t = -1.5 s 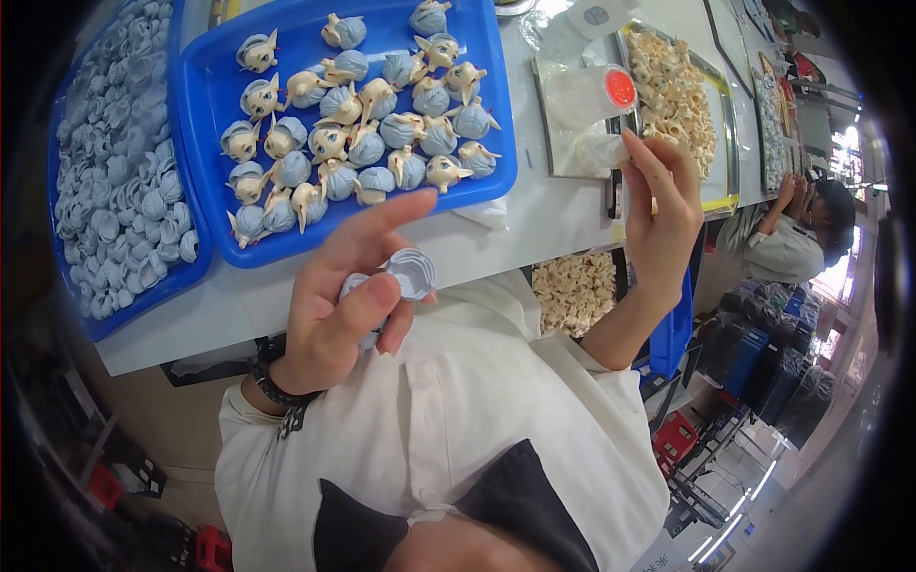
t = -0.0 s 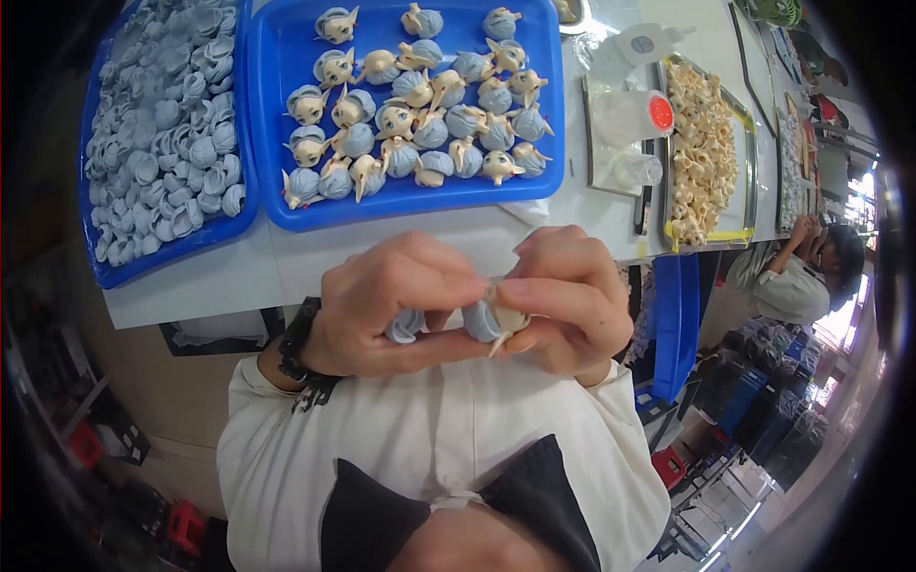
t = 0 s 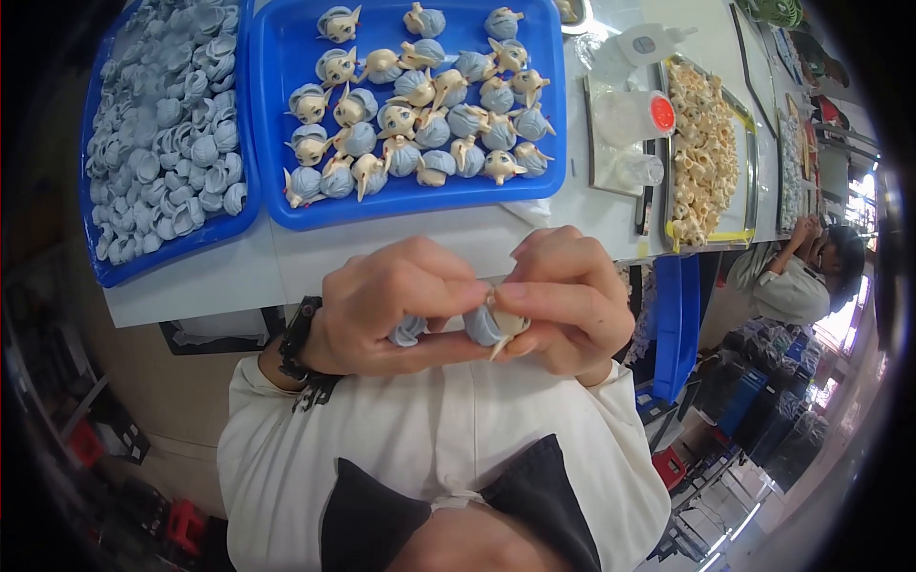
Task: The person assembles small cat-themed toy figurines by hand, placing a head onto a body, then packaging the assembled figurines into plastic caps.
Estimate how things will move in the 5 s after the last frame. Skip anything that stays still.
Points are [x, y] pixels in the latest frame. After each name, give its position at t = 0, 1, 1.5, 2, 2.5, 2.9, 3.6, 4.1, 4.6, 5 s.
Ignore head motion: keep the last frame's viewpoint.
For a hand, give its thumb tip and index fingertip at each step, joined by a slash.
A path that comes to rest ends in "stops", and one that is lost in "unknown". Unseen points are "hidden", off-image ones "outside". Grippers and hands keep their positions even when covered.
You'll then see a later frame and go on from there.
cream figurine head: [508, 317] [504, 202] [491, 105] [467, 36] stops
light blue hair cap: [484, 323] [494, 220] [464, 119] [468, 24] stops
cream figurine head: hidden hidden hidden hidden hidden [619, 297] [683, 200] [663, 184] [655, 174] [654, 162]
light blue hair cap: hidden hidden hidden [372, 251] [371, 202] [464, 260] [458, 261] [447, 246] [437, 244] [451, 250]
left hand: [486, 343]/[479, 286] [460, 219]/[484, 284] [404, 242]/[465, 259] [351, 215]/[416, 230] [346, 167]/[436, 182] [476, 284]/[498, 232] [443, 259]/[476, 223] [418, 231]/[467, 222] [395, 222]/[462, 211] [420, 246]/[458, 199]
right hand: [495, 354]/[507, 286] [470, 222]/[497, 181] [459, 119]/[484, 91] [765, 187]/[783, 169] [726, 211]/[731, 197] [626, 316]/[652, 258] [666, 209]/[693, 194] [664, 190]/[677, 176] [662, 185]/[671, 162] [664, 167]/[663, 147]

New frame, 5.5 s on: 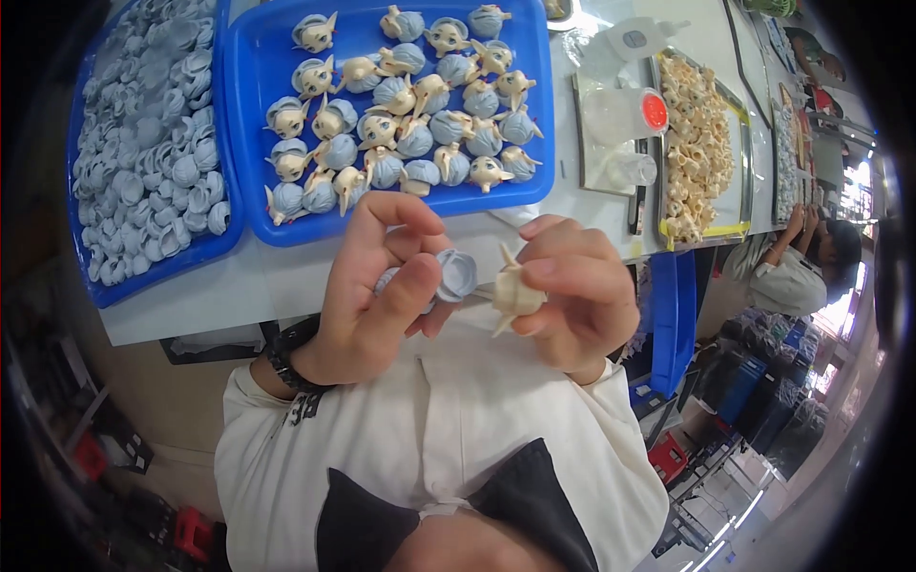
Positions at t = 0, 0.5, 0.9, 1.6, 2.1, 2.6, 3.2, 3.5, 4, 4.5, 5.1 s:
cream figurine head: [515, 290] [472, 297] [445, 267] [360, 48] stops
light blue hair cap: [454, 275] [454, 308] [431, 279] [355, 37] stops
cream figurine head: hidden hidden hidden hidden hidden [507, 295] [529, 261] [680, 199] [650, 182] [648, 177] [647, 164]
light blue hair cap: hidden hidden hidden [331, 320] [457, 332] [472, 315] [472, 299] [477, 294] [473, 280] [469, 271] [473, 271]
light blue hair cap: hidden hidden hidden hidden hidden [450, 343] [451, 318] [445, 306] [434, 284] [431, 276] [423, 276]
left hand: [427, 260]/[435, 222] [440, 266]/[441, 254] [385, 231]/[437, 229] [265, 274]/[340, 325] [438, 325]/[476, 327] [463, 307]/[514, 291] [457, 277]/[509, 255] [468, 294]/[511, 268] [463, 302]/[496, 239] [453, 290]/[486, 234] [449, 279]/[497, 242]
right hand: [501, 330]/[536, 264] [461, 344]/[467, 263] [423, 308]/[435, 240] [727, 174]/[742, 137] [721, 222]/[728, 206] [493, 329]/[521, 270] [529, 283]/[559, 233] [668, 209]/[697, 190] [653, 197]/[668, 172] [652, 190]/[664, 165] [659, 177]/[661, 147]

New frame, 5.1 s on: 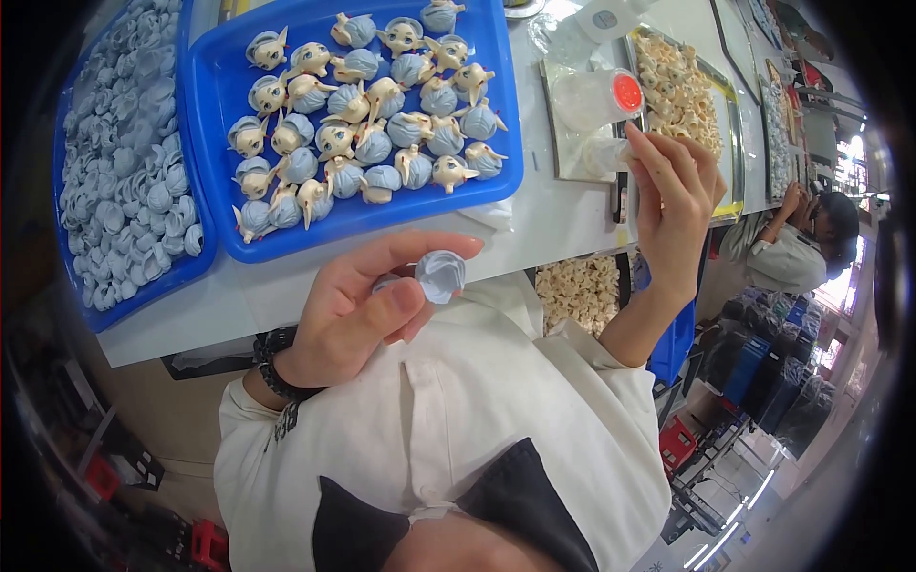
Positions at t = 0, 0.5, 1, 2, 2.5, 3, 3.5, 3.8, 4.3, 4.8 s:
cream figurine head: [627, 149] [616, 262] [479, 307] [381, 142] [339, 74] stops
light blue hair cap: [439, 275] [455, 287] [450, 300] [363, 131] [329, 63] stops
cream figurine head: hidden hidden hidden hidden hidden [711, 178] [512, 355] [426, 323] [414, 307] [444, 249]
light blue hair cap: [385, 285] [389, 295] [373, 302] [278, 301] [397, 301] [449, 346] [461, 353] [432, 333] [380, 296] [406, 239]
left hand: [408, 286]/[462, 244] [440, 318]/[448, 250] [452, 345]/[445, 273] [229, 273]/[287, 243] [379, 309]/[427, 258] [437, 359]/[481, 325] [440, 354]/[483, 335] [386, 329]/[444, 284] [388, 316]/[403, 272] [387, 254]/[423, 209]
right hand: [639, 162]/[638, 130] [599, 279]/[638, 231] [480, 339]/[474, 284] [305, 69]/[304, 7] [703, 197]/[712, 176] [704, 173]/[710, 162] [519, 362]/[534, 334] [431, 338]/[432, 303] [445, 327]/[426, 297] [487, 253]/[445, 226]

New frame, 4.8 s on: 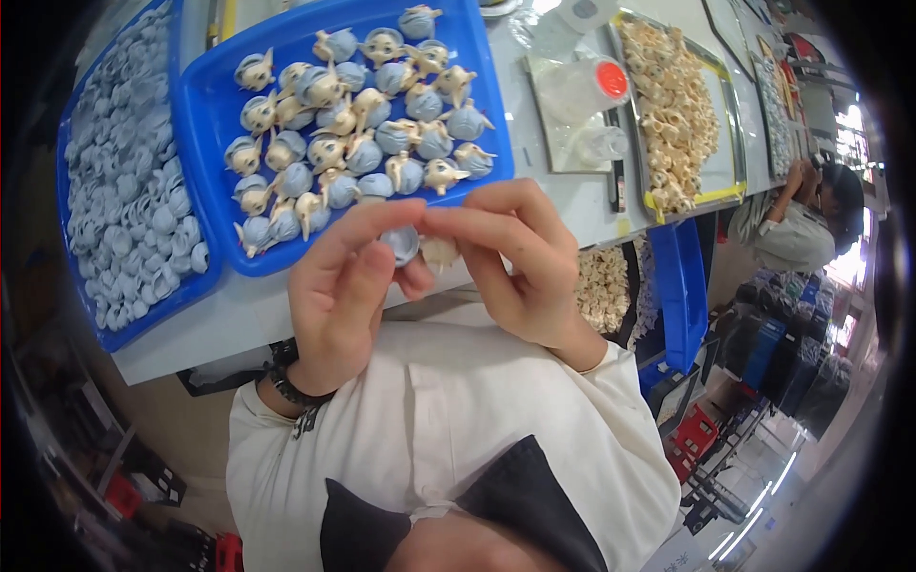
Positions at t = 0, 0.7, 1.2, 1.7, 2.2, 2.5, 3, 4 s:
cream figurine head: [438, 250] [657, 162] [623, 153] [615, 141] [630, 143] [624, 147] [623, 155] [478, 283]
light blue hair cap: [399, 243] [380, 283] [394, 271] [400, 282] [420, 287] [419, 286] [418, 285] [436, 293]
left hand: [381, 258]/[414, 213] [363, 333]/[369, 236] [384, 317]/[379, 231] [386, 329]/[390, 245] [405, 330]/[408, 250] unknown
right hand: [482, 251]/[435, 228] [646, 179]/[676, 160] [631, 166]/[635, 141] [631, 149]/[618, 120] [638, 152]/[644, 125] [628, 159]/[633, 132] [631, 173]/[640, 152] [510, 315]/[481, 241]

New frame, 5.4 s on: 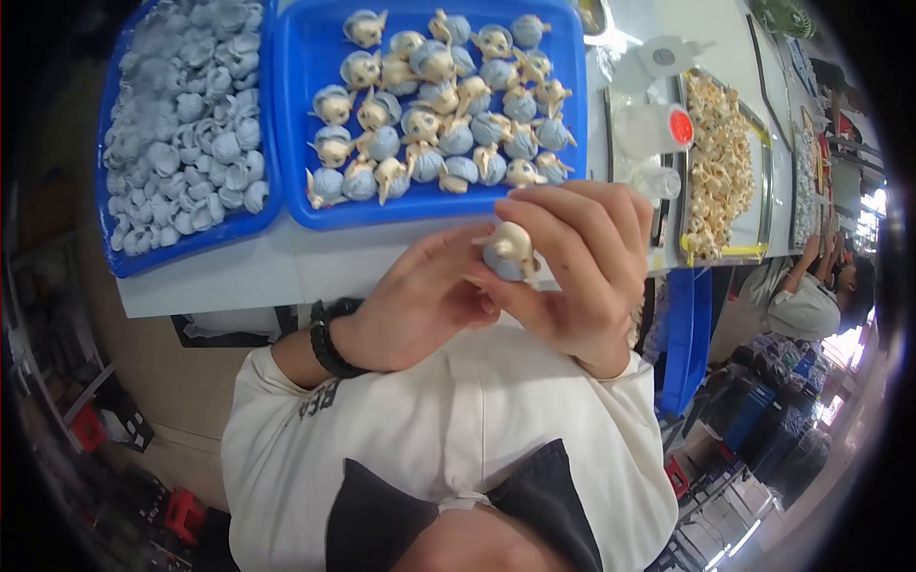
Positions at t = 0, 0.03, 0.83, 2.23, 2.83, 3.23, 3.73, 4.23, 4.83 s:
cream figurine head: [512, 243] [514, 224] hidden hidden hidden hidden hidden hidden hidden
white glue squeeze bottle: [664, 56] [664, 56] [664, 56] [664, 56] [664, 56] [664, 56] [664, 56] [673, 53] [757, 189]
left hand: [472, 222]/[521, 243] [465, 220]/[516, 245] [321, 77]/[326, 29] [406, 234]/[425, 74] [411, 211]/[437, 70] [443, 184]/[471, 55] [457, 117]/[468, 34] [455, 53]/[485, 25] [511, 51]/[532, 29]
right hand: [484, 263]/[524, 204] [486, 254]/[524, 199] [428, 179]/[435, 84] [449, 137]/[467, 69] [468, 119]/[488, 60] [563, 182]/[596, 126] [693, 83]/[718, 65] [669, 56]/[680, 53] [748, 167]/[752, 158]

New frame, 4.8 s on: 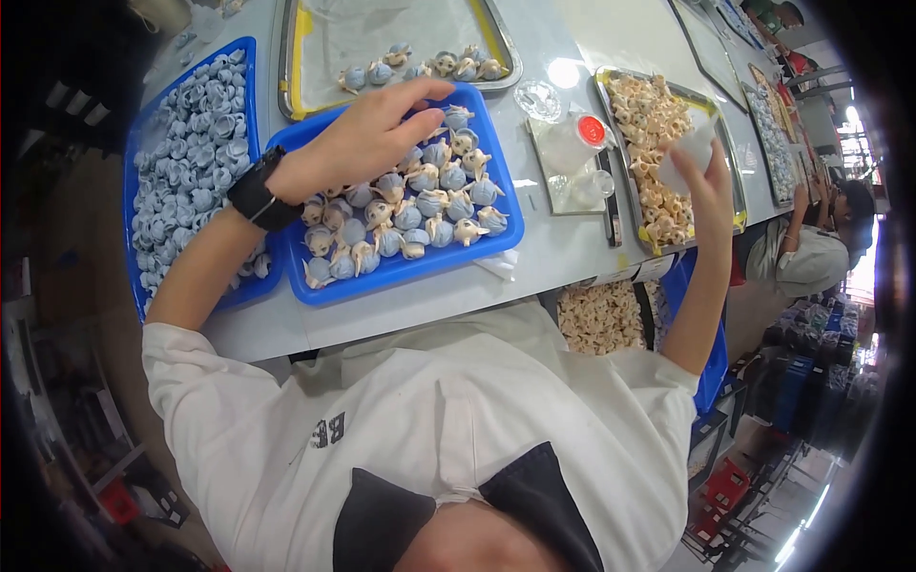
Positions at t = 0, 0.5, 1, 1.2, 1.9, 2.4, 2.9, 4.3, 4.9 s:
white glue squeeze bottle: [687, 160] [664, 225] [661, 227] [663, 227] [664, 222] [662, 223] [663, 225] [635, 76] hidden
left hand: [434, 121]/[450, 96] [446, 127]/[467, 114] [486, 278]/[521, 183] unknown
right hand: [677, 144]/[682, 135] [657, 227]/[674, 205] [651, 227]/[662, 205] [653, 224]/[664, 205] [655, 217]/[670, 201] [655, 222]/[670, 204] [656, 223]/[669, 206] [627, 67]/[635, 47] [732, 221]/[728, 203]

